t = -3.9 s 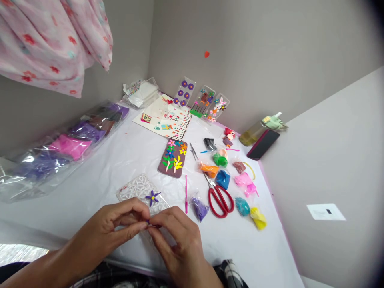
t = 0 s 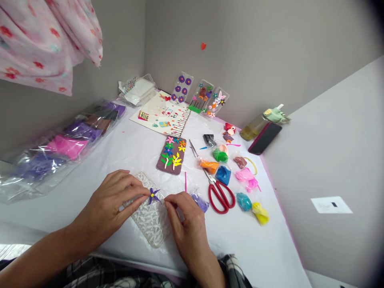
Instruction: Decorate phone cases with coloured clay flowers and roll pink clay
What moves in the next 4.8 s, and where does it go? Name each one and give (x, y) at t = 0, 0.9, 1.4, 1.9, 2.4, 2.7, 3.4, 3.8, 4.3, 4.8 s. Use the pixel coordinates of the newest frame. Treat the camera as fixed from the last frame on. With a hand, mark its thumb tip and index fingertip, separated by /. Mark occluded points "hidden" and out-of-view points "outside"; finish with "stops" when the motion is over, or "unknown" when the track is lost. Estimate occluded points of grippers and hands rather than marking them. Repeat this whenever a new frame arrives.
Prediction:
purple clay flower with yellow centre: (152, 195) (156, 202) (159, 205) (158, 204) (158, 203) (161, 206) (162, 206) (162, 208) stops
left hand: (144, 195)/(150, 196) (149, 201)/(151, 202) (153, 203)/(155, 203) (153, 199)/(154, 201) (155, 198)/(156, 201) (157, 201)/(158, 203) (158, 203)/(159, 204) (158, 202)/(160, 206) (160, 202)/(163, 209) (160, 201)/(163, 209)
right hand: (169, 202)/(162, 206) (163, 195)/(157, 194) (161, 199)/(158, 202) (173, 189)/(162, 196) (164, 200)/(163, 197) (164, 200)/(165, 203) (164, 204)/(166, 204) (166, 210)/(165, 207) (170, 208)/(164, 205) (165, 213)/(163, 209)

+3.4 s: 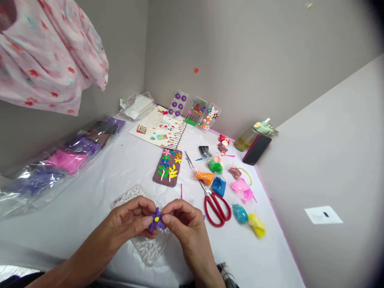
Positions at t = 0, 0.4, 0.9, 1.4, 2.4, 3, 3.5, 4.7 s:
purple clay flower with yellow centre: (157, 219) (157, 222) (158, 221) (157, 223) (158, 227) (158, 231) stops
left hand: (153, 216)/(154, 218) (153, 215)/(155, 220) (155, 215)/(158, 222) (155, 214)/(158, 222) (155, 219)/(156, 226) (155, 215)/(159, 218) (156, 220)/(157, 222) (154, 222)/(154, 226)
right hand: (158, 217)/(161, 216) (160, 223)/(159, 219) (164, 221)/(159, 218) (160, 226)/(157, 222) (161, 225)/(158, 225) (159, 228)/(159, 227) stops

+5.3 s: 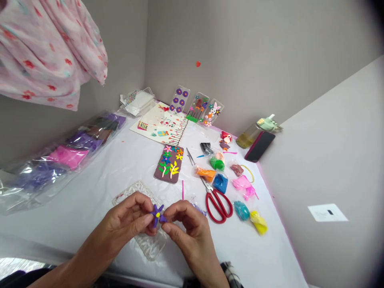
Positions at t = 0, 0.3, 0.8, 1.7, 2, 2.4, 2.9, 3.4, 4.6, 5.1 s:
purple clay flower with yellow centre: (158, 215) (160, 217) (162, 220) (159, 223) stops
left hand: (155, 213)/(151, 217) (157, 217)/(152, 220) (156, 218)/(154, 214) (156, 215)/(154, 222) stops
right hand: (159, 224)/(163, 219) (160, 222)/(163, 220) (162, 221)/(162, 222) (160, 224)/(158, 224) (162, 223)/(159, 224) (163, 222)/(160, 224) (162, 221)/(159, 219) (159, 225)/(157, 224) (165, 220)/(161, 220) (164, 218)/(161, 220)

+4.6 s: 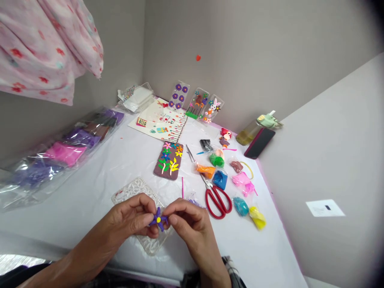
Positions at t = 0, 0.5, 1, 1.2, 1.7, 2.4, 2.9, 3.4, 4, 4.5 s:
purple clay flower with yellow centre: (158, 220) (160, 219) (159, 220) (159, 220) (160, 221) (158, 213) (159, 212) (159, 213) (158, 216) (158, 220)
left hand: (155, 211)/(154, 218) (156, 213)/(153, 219) (158, 211)/(155, 219) (158, 211)/(155, 219) (155, 213)/(156, 219) (154, 209)/(151, 214) (154, 211)/(152, 216) (156, 212)/(153, 216) (156, 221)/(157, 213) (159, 222)/(159, 216)
right hand: (165, 216)/(161, 216) (164, 215)/(161, 216) (161, 219)/(159, 219) (159, 221)/(158, 220) (161, 219)/(159, 219) (165, 215)/(167, 209) (164, 216)/(162, 215) (164, 220)/(164, 216) (161, 221)/(159, 216) (163, 220)/(159, 219)

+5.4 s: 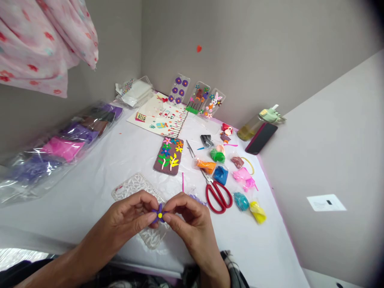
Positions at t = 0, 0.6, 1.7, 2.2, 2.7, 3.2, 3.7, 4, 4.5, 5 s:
purple clay flower with yellow centre: (160, 214) (158, 212) (159, 213) (160, 212) (160, 208) (161, 205) (162, 208) (161, 208) (160, 211) (159, 210)
left hand: (157, 210)/(156, 214) (156, 209)/(156, 213) (155, 209)/(155, 211) (157, 209)/(156, 212) (156, 207)/(155, 209) (156, 208)/(153, 208) (151, 199)/(153, 196) (156, 207)/(158, 208) (149, 213)/(159, 212) (152, 208)/(156, 208)
right hand: (161, 214)/(162, 214) (168, 206)/(161, 207) (160, 214)/(159, 214) (161, 212)/(161, 214) (176, 198)/(167, 204) (162, 210)/(166, 210) (163, 210)/(166, 209) (164, 209)/(164, 208) (162, 211)/(163, 209) (159, 215)/(162, 212)

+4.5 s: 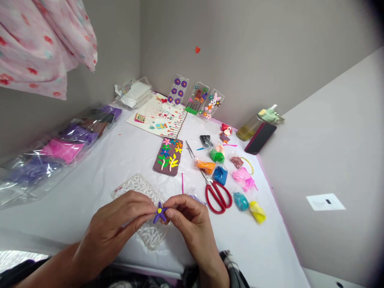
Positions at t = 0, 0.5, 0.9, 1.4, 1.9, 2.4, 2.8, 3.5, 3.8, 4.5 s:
left hand: (149, 213)/(159, 213) (152, 209)/(156, 209) (154, 209)/(155, 212) (154, 210)/(154, 212) (155, 207)/(152, 209) (155, 205)/(155, 209) (156, 208)/(155, 211) (153, 204)/(153, 208) (154, 205)/(152, 211) (157, 207)/(155, 210)
right hand: (162, 212)/(162, 210) (158, 215)/(161, 213) (158, 215)/(161, 212) (161, 212)/(163, 210) (157, 216)/(170, 211) (160, 211)/(162, 211) (157, 214)/(162, 212) (157, 216)/(172, 197) (157, 215)/(169, 210) (159, 215)/(160, 212)

